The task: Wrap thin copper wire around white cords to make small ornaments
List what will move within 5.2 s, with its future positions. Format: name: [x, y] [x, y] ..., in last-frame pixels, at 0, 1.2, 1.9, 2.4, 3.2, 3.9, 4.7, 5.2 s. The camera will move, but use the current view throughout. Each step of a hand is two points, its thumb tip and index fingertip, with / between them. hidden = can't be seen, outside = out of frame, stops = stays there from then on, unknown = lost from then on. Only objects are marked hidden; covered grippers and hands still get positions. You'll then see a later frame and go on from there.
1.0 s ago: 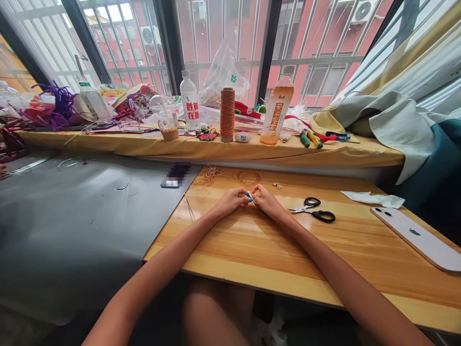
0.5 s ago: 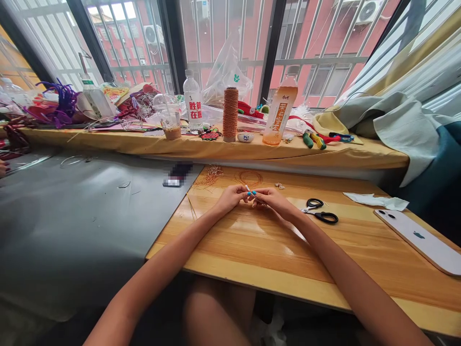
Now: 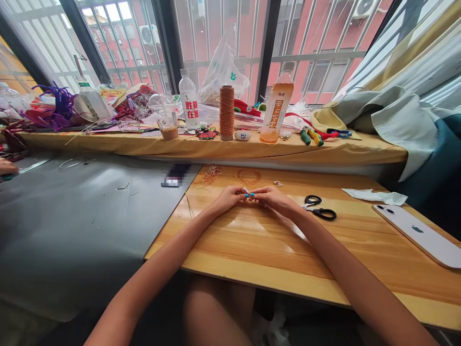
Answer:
white cord ornament wrapped with copper wire: [249, 195] [248, 194] [249, 196] [253, 193] [257, 200] [258, 201] [258, 199] [257, 197]
left hand: [248, 197]/[250, 201] [247, 197]/[248, 201] [247, 197]/[249, 200] [245, 194]/[247, 197] [249, 193]/[250, 195] [248, 194]/[249, 194] [249, 190]/[249, 189] [246, 190]/[247, 194]
right hand: [251, 197]/[247, 200] [251, 194]/[253, 203] [248, 193]/[246, 197] [251, 191]/[250, 193] [249, 193]/[250, 197] [251, 196]/[250, 197] [253, 193]/[251, 194] [253, 190]/[250, 191]

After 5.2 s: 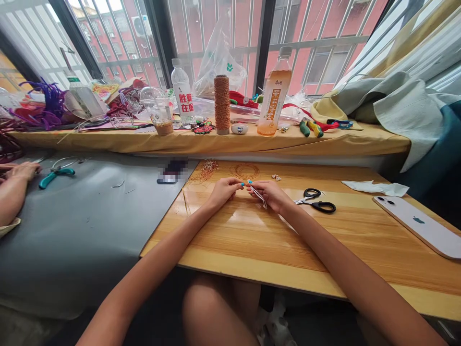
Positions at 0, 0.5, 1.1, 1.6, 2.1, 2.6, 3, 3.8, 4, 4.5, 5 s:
white cord ornament wrapped with copper wire: [255, 191] [255, 190] [251, 180] [257, 185] [255, 187] [255, 189] [255, 189] [254, 184] stops
right hand: [251, 185]/[248, 185] [246, 183]/[248, 186] [251, 178]/[249, 184] [251, 176]/[250, 181] [250, 178]/[249, 181] [248, 180]/[249, 184] [247, 181]/[249, 185] [248, 178]/[246, 178] [249, 178]/[248, 178] [249, 176]/[248, 175] [248, 178]/[244, 177]

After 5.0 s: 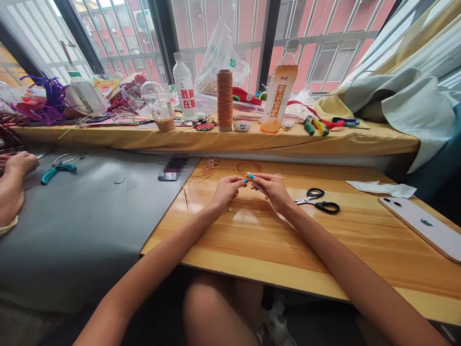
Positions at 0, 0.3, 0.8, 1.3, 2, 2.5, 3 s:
bundle of loose white cords: hidden hidden hidden [161, 197] [183, 184] [178, 182] [167, 174]
left hand: [249, 181]/[249, 185] [246, 177]/[250, 182] [248, 181]/[248, 183] [248, 183]/[248, 187] [194, 187]/[187, 177] [185, 181]/[182, 179] [172, 172]/[175, 172]

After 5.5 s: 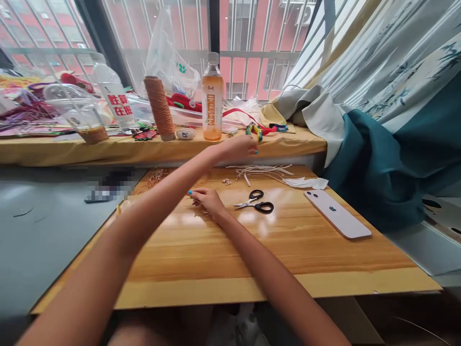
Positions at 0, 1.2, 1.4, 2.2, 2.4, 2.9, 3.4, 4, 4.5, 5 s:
white cord ornament wrapped with copper wire: [196, 200] [187, 195] [188, 196] [194, 205] [194, 204] [192, 202] [191, 200] [191, 200] [190, 200] [187, 200]

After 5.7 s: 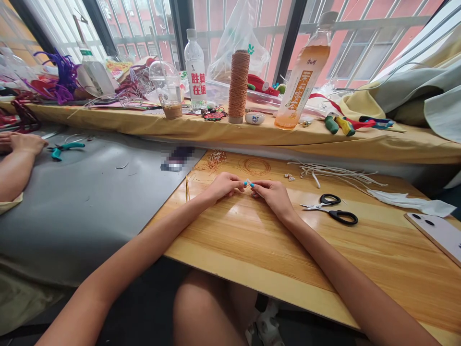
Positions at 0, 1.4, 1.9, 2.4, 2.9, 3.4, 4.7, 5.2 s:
white cord ornament wrapped with copper wire: [251, 186] [252, 184] [255, 184] [259, 188] [260, 191] [260, 190] [261, 193] [264, 194]
left hand: [246, 183]/[244, 191] [245, 186]/[248, 188] [247, 195]/[252, 198] [247, 184]/[248, 180] [249, 184]/[251, 183] [250, 185]/[253, 185] [250, 189]/[250, 182] [247, 192]/[253, 188]
right hand: [252, 186]/[247, 185] [252, 184]/[249, 184] [255, 183]/[253, 184] [256, 182]/[254, 180] [255, 184]/[253, 182] [254, 181]/[254, 182] [256, 185]/[256, 184] [255, 186]/[258, 186]

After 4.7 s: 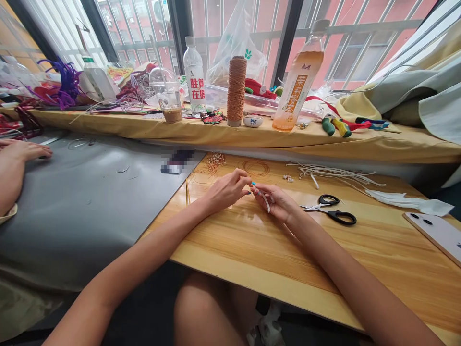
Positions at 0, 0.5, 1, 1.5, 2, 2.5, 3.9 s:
left hand: [249, 191]/[249, 184] [246, 194]/[252, 190] [247, 192]/[250, 187] [246, 195]/[247, 194] [246, 197]/[252, 193] [251, 187]/[251, 187] [251, 183]/[253, 183]

